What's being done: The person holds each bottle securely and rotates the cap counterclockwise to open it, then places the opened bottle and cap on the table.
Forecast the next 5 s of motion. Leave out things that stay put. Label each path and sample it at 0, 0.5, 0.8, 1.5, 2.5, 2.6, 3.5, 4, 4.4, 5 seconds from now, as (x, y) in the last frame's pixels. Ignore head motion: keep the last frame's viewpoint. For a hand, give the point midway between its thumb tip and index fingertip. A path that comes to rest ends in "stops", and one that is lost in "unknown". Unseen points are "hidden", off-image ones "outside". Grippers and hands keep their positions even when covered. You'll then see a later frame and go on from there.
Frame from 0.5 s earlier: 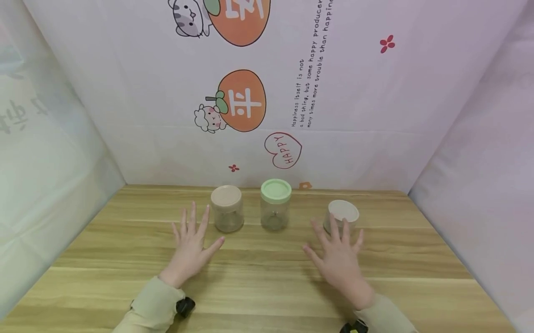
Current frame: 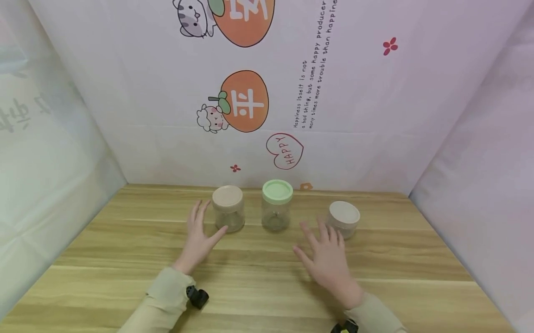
clear plastic jar: (229, 216) (229, 216) (229, 216) (229, 216) (230, 221) (230, 222) (238, 237) (245, 241) (247, 244) (251, 243)
beige screw lid: (228, 197) (228, 197) (228, 197) (228, 198) (229, 201) (230, 203) (242, 219) (259, 234) (265, 240) (268, 240)
left hand: (223, 214) (229, 211) (230, 210) (230, 207) (233, 209) (234, 210) (242, 225) (255, 236) (260, 242) (262, 245)
right hand: (303, 235) (298, 233) (294, 233) (288, 228) (273, 218) (273, 218) (274, 222) (278, 225) (274, 229) (266, 236)

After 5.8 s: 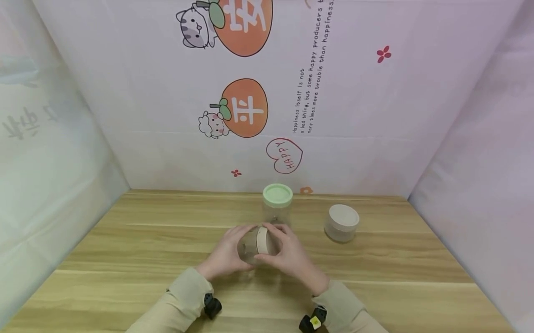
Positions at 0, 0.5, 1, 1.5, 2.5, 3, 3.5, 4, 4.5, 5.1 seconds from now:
right hand: (264, 241) (264, 242) (264, 242) (264, 245) (262, 250) (263, 258) (266, 262) (273, 235) (273, 235) (271, 239)

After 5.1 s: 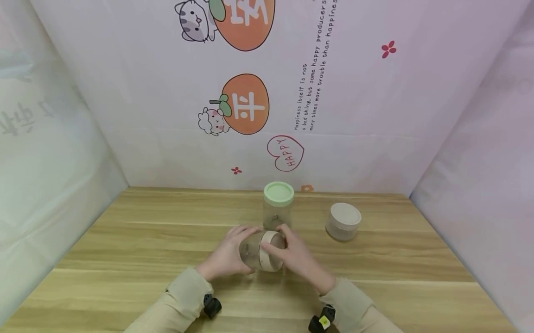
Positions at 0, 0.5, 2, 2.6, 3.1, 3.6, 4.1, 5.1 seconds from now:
right hand: (273, 239) (273, 245) (270, 260) (270, 260) (275, 235) (274, 234) (269, 237) (267, 247)

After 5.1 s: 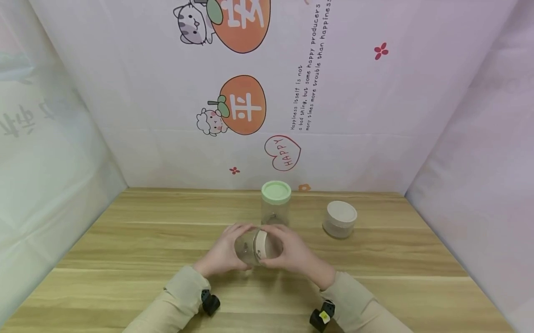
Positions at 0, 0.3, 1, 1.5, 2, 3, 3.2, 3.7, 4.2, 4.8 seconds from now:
clear plastic jar: (247, 246) (247, 247) (246, 245) (244, 242) (243, 239) (213, 234) (199, 233) (173, 236) (155, 236) (154, 238)
beige screw lid: (264, 246) (265, 247) (265, 246) (264, 243) (267, 239) (266, 248) (261, 254) (248, 258) (236, 256) (225, 256)
left hand: (259, 248) (260, 248) (259, 247) (256, 243) (251, 240) (220, 237) (206, 234) (179, 237) (163, 237) (159, 239)
right hand: (265, 244) (266, 251) (267, 255) (265, 251) (268, 242) (270, 250) (265, 256) (250, 257) (241, 260) (231, 259)

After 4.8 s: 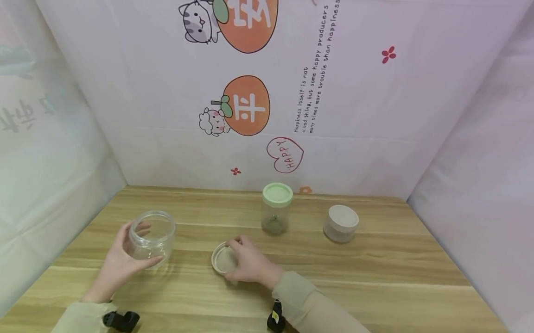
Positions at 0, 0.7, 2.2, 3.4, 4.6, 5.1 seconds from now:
clear plastic jar: (153, 239) (152, 239) (198, 228) (224, 213) stops
left hand: (158, 240) (157, 240) (204, 229) (227, 209) (225, 213) (223, 210)
right hand: (231, 261) (223, 262) (244, 255) (280, 251) stops

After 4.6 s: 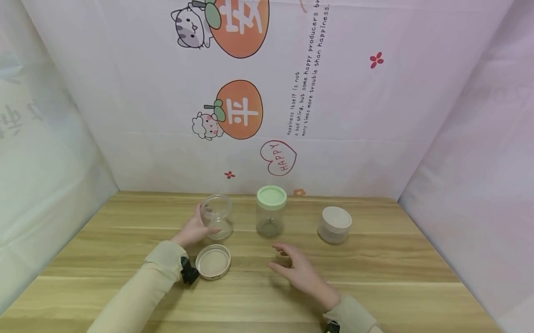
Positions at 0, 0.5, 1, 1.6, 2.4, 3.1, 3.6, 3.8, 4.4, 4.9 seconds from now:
left hand: (219, 216) (217, 213) (214, 211) (209, 216) (211, 222) (217, 223) (225, 220) (230, 218) (238, 216) (243, 213)
right hand: (275, 255) (275, 254) (279, 252) (287, 240) (288, 216) (280, 212) (276, 211) (276, 211) (274, 212) (273, 215)

